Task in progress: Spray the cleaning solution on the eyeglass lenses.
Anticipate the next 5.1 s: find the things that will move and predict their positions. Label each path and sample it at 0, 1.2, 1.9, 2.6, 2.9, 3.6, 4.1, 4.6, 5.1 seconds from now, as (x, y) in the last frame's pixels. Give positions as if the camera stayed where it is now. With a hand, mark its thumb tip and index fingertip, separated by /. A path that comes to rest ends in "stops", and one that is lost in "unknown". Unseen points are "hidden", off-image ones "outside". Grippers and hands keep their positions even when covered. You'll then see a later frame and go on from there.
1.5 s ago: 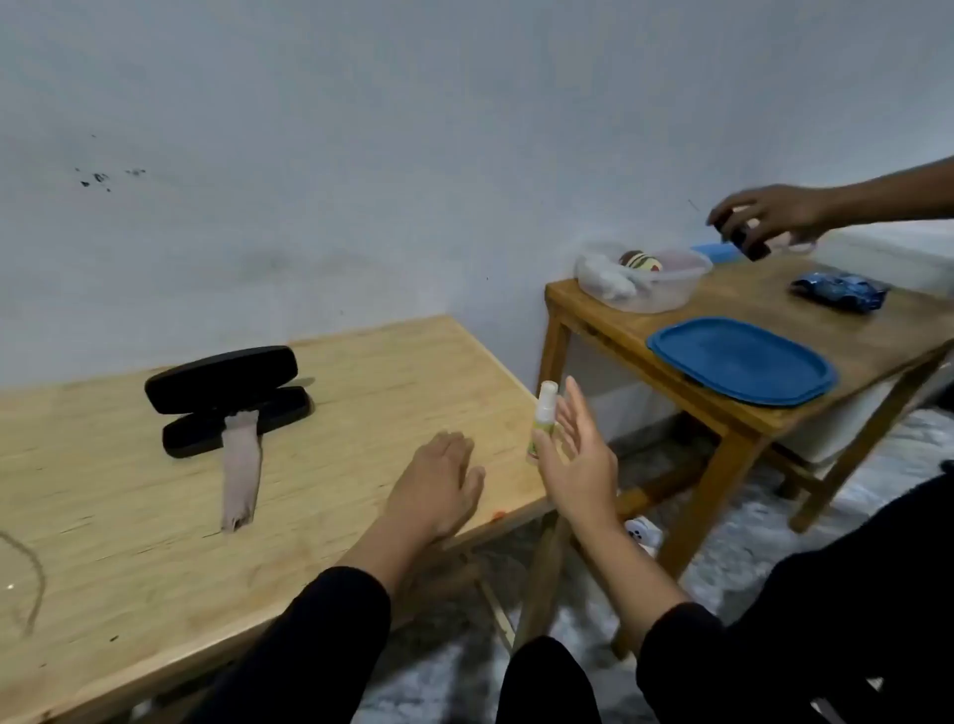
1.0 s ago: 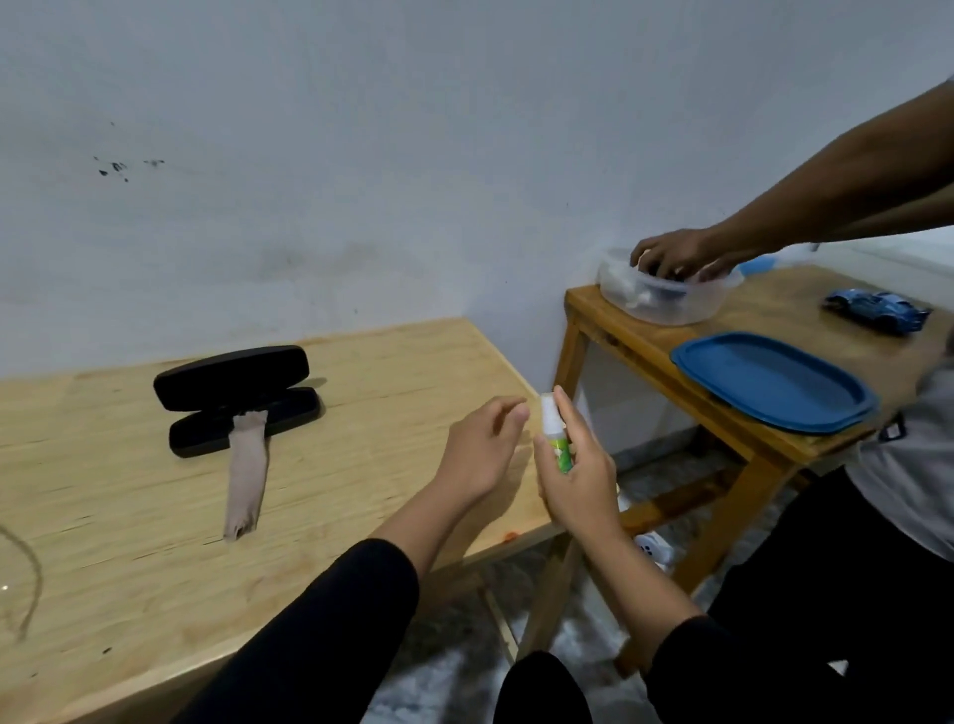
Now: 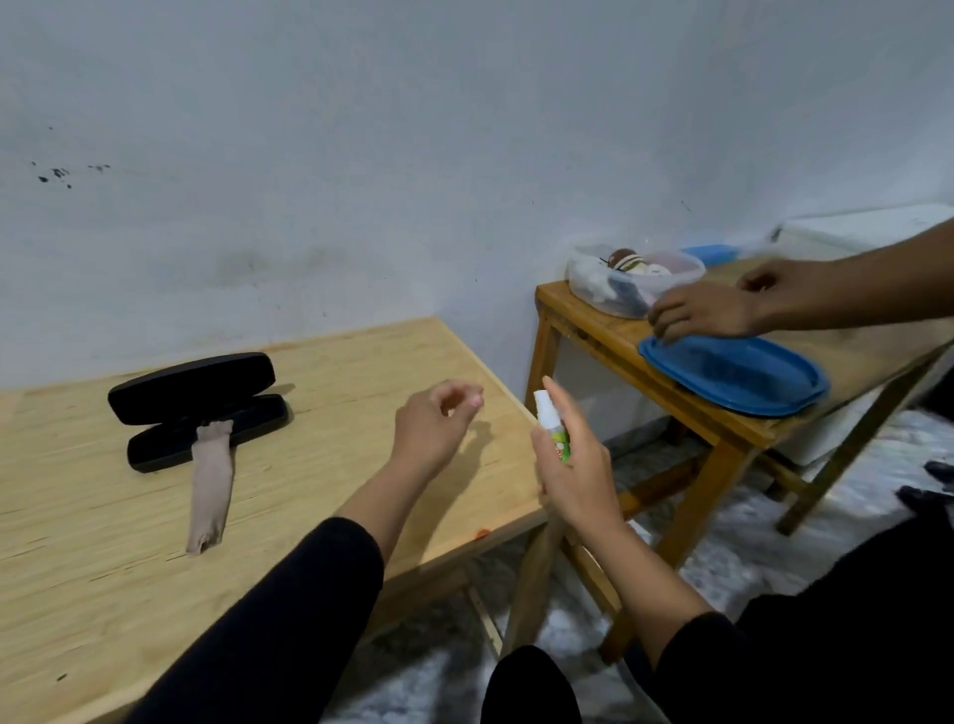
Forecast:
small spray bottle with green label: (555, 428) (522, 403) (186, 364) outside outside outside outside outside outside
small clear bottle cap: (471, 394) (492, 454) stops
clear-framed eyeglasses: outside outside outside outside outside (60, 459) (79, 451) (82, 432) (46, 415)
left hand: (480, 394)/(482, 390) (445, 413)/(425, 413) (55, 392)/(31, 384) outside outside outside outside outside outside
right hand: (531, 422)/(537, 374) (515, 396)/(505, 371) (218, 356)/(202, 324) outside outside outside outside outside outside

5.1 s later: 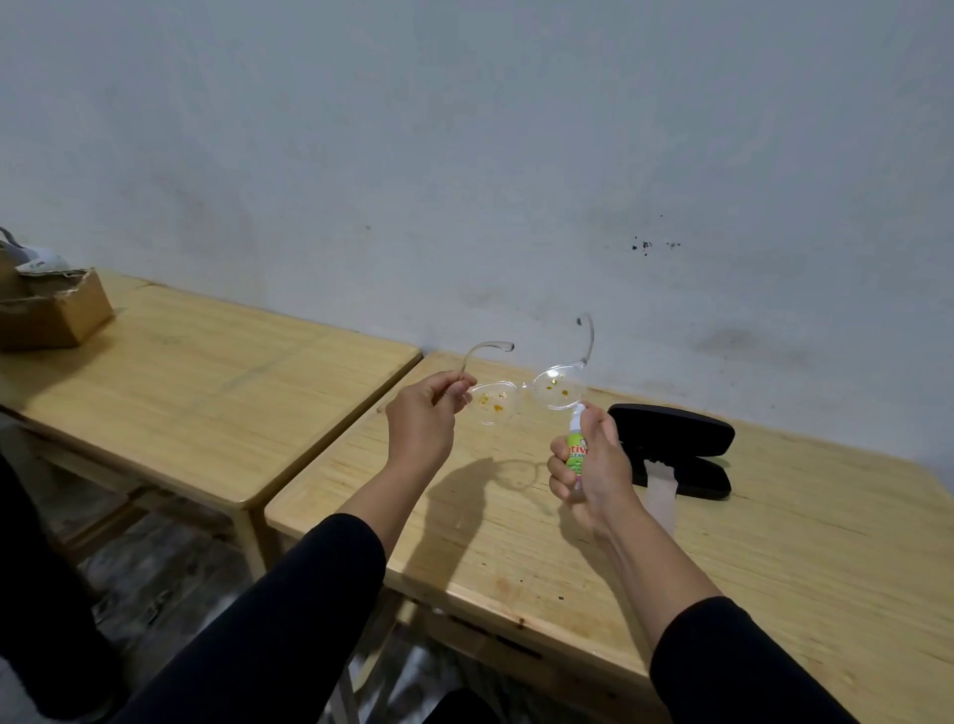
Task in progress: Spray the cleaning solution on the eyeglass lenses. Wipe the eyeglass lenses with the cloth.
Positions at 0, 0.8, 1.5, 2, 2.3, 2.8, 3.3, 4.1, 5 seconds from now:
small spray bottle with green label: (575, 446) (650, 458) outside outside outside outside stops
clear-framed eyeglasses: (525, 391) (553, 384) (773, 451) (808, 488) (805, 493) (783, 453) (660, 388) (495, 413) (520, 429)
beige cleaning cloth: (660, 497) (660, 497) (660, 497) (660, 497) (660, 497) (660, 497) (660, 497) (656, 526) (655, 535)
left hand: (457, 380)/(471, 376) (498, 380)/(512, 377) (768, 452)/(786, 452) (828, 484)/(847, 491) (824, 490)/(842, 496) (795, 453)/(815, 457) (632, 380)/(645, 380) (460, 396)/(473, 394) (488, 406)/(499, 404)
right hand: (584, 409)/(571, 405) (665, 421)/(663, 403) outside outside outside outside (930, 506)/(943, 481) (653, 463)/(635, 451) (644, 514)/(635, 485)

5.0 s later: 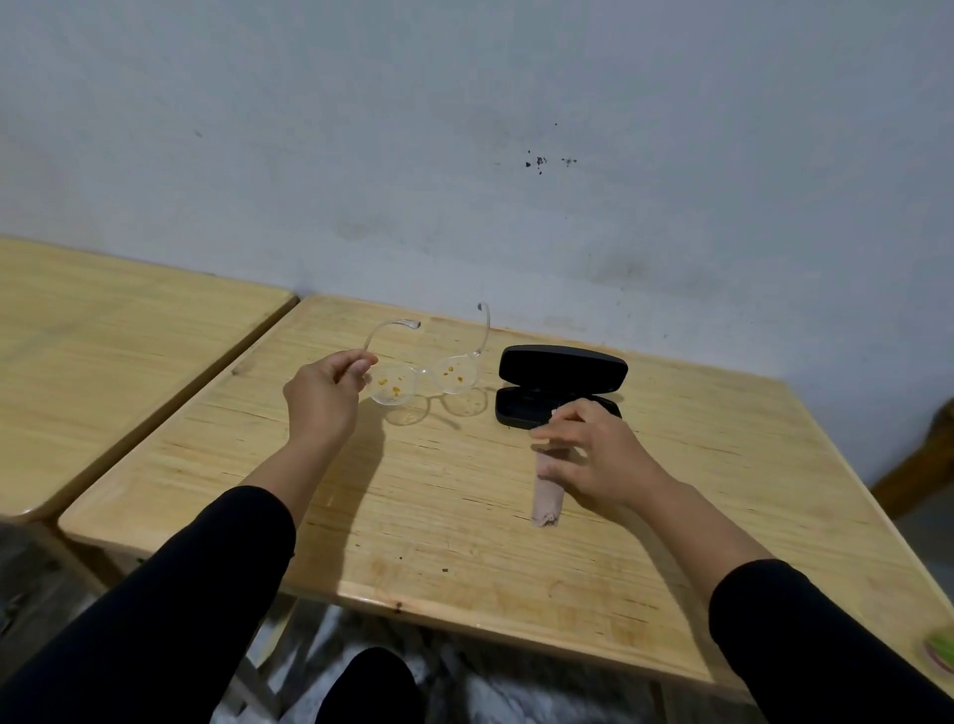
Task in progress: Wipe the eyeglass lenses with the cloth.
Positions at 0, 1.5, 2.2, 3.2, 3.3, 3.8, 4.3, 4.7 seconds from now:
clear-framed eyeglasses: (425, 375) (495, 424) (515, 415) (518, 424) (518, 423) (563, 424) (537, 427) (532, 421)
beige cleaning cloth: (549, 484) (534, 461) (564, 460) (555, 474) (561, 473) (607, 440) (578, 467) (592, 459)
left hand: (361, 360)/(375, 356) (430, 398)/(446, 401) (452, 396)/(468, 400) (442, 396)/(466, 400) (439, 399)/(467, 402) (475, 414)/(505, 418) (454, 404)/(483, 411) (444, 403)/(477, 407)
right hand: (538, 463)/(530, 433) (519, 420)/(533, 405) (564, 412)/(567, 414) (556, 441)/(536, 435) (563, 440)/(543, 436) (600, 411)/(601, 396) (568, 439)/(551, 432) (591, 425)/(577, 416)

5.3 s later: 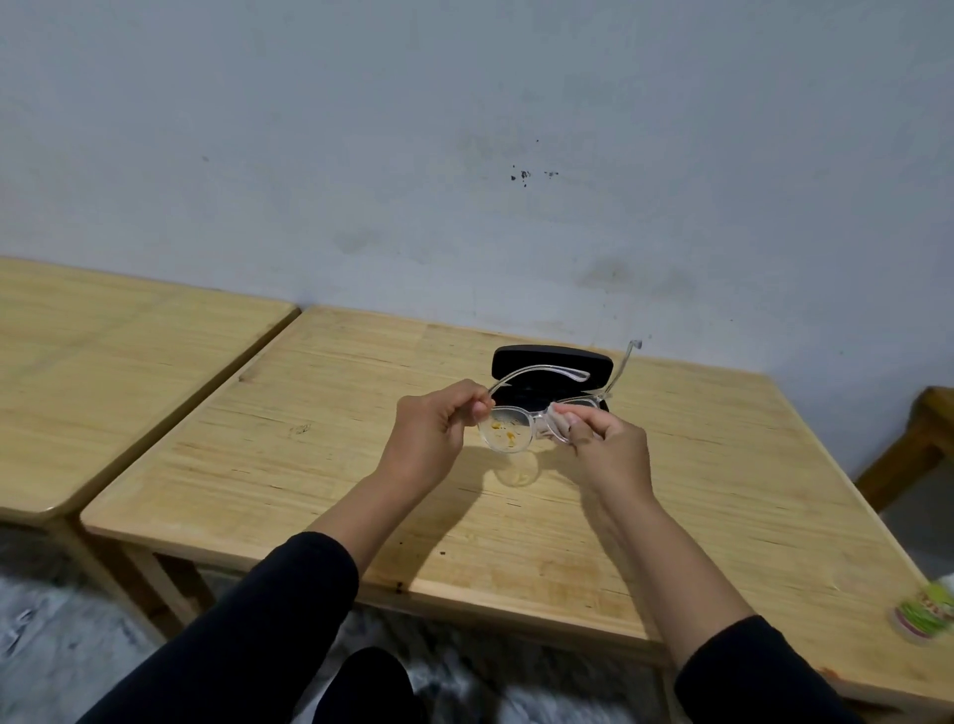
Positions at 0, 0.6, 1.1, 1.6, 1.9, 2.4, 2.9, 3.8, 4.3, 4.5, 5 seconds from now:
clear-framed eyeglasses: (537, 418) (529, 413) (542, 412) (517, 406) (540, 404) (543, 402) (566, 399) (572, 394) (569, 393) (564, 404) (569, 391)
beige cleaning cloth: (555, 425) (570, 420) (556, 417) (555, 421) (521, 412) (507, 416) (537, 407) (553, 407) (546, 409) (519, 417) (552, 404)
left hand: (460, 406)/(486, 408) (444, 399)/(473, 402) (459, 402)/(492, 404) (434, 398)/(464, 395) (458, 402)/(484, 399) (467, 403)/(488, 402) (481, 403)/(508, 400) (481, 418)/(512, 413) (489, 401)/(510, 406) (477, 396)/(500, 398) (476, 415)/(507, 411)
right hand: (567, 416)/(551, 405) (585, 417)/(571, 410) (560, 410)/(558, 400) (564, 430)/(560, 420) (530, 421)/(531, 410) (516, 414)/(510, 400) (513, 409)/(511, 393) (543, 410)/(541, 390) (527, 408)/(518, 398) (506, 422)/(492, 412) (548, 408)/(545, 390)

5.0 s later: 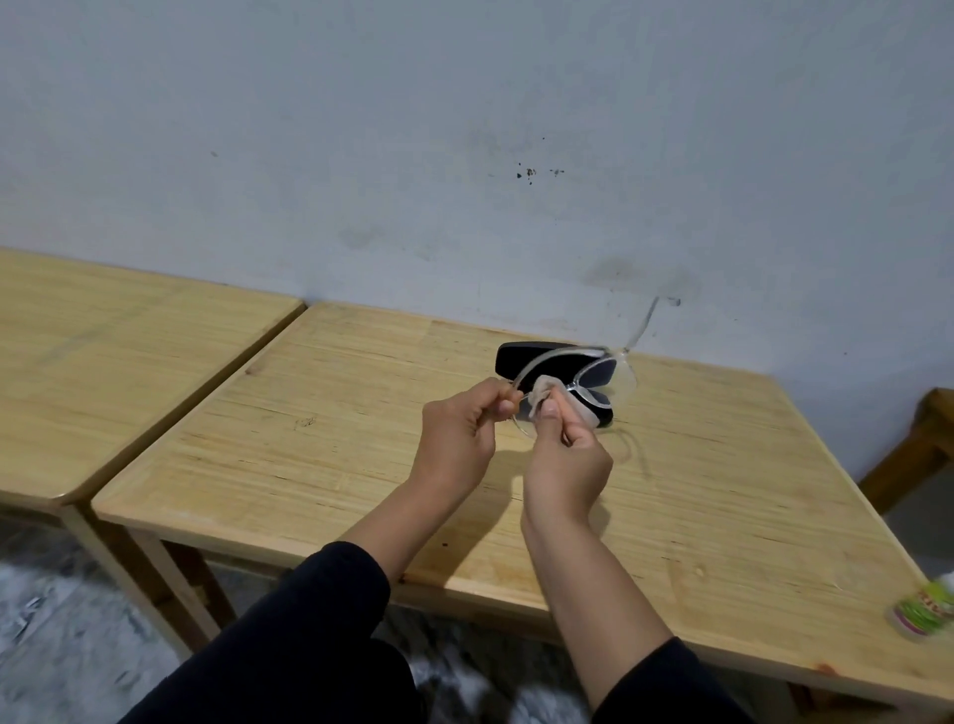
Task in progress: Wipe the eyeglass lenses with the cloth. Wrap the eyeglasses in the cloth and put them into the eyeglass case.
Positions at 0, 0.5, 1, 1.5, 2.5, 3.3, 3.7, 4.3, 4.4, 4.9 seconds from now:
clear-framed eyeglasses: (572, 387) (565, 392) (486, 368) (326, 398) (312, 407) stops
beige cleaning cloth: (555, 399) (531, 406) (480, 424) (462, 456) (498, 440) (542, 431) (568, 426) (562, 410) (558, 408) (572, 418)
left hand: (480, 409)/(510, 406) (475, 394)/(503, 390) (404, 379)/(423, 373) (254, 422)/(268, 401) (461, 446)/(466, 410) (535, 406)/(558, 399) (556, 387)/(562, 354) (574, 365)/(580, 352) (578, 366)/(584, 355) (566, 359)/(562, 362)
right hand: (551, 403)/(548, 385) (514, 406)/(506, 395) (493, 430)/(483, 416) (480, 460)/(468, 451) (516, 442)/(504, 438) (565, 412)/(571, 396) (577, 398)/(579, 393) (594, 377)/(602, 358) (585, 385)/(590, 361) (592, 373)/(589, 375)

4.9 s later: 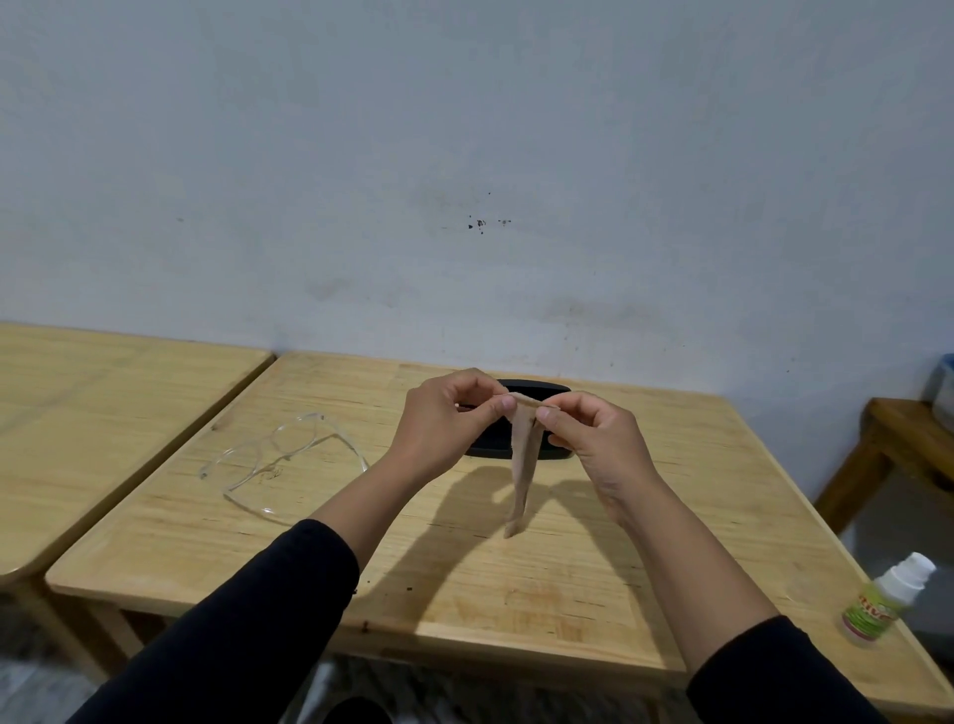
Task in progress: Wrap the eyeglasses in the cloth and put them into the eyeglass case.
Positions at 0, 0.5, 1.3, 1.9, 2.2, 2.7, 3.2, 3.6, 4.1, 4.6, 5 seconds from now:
beige cleaning cloth: (523, 452) (498, 420) (506, 429) (491, 458) (501, 451) (537, 378) (527, 526) (523, 537) stops
left hand: (512, 397)/(509, 400) (490, 362)/(489, 367) (482, 368)/(484, 374) (459, 394)/(460, 401) (447, 389)/(448, 394) (465, 346)/(473, 345) (464, 553)/(474, 559) (470, 502)/(479, 491) (496, 503)/(472, 487) (495, 586)/(488, 536) (480, 584)/(478, 536)
right hand: (538, 409)/(535, 411) (533, 402)/(535, 412) (551, 408)/(541, 423) (545, 450)/(548, 447) (574, 428)/(575, 429) (613, 375)/(621, 363) (604, 571)/(596, 567) (597, 516)/(583, 500) (553, 499)/(560, 475) (557, 582)/(551, 557) (554, 567)/(546, 543)

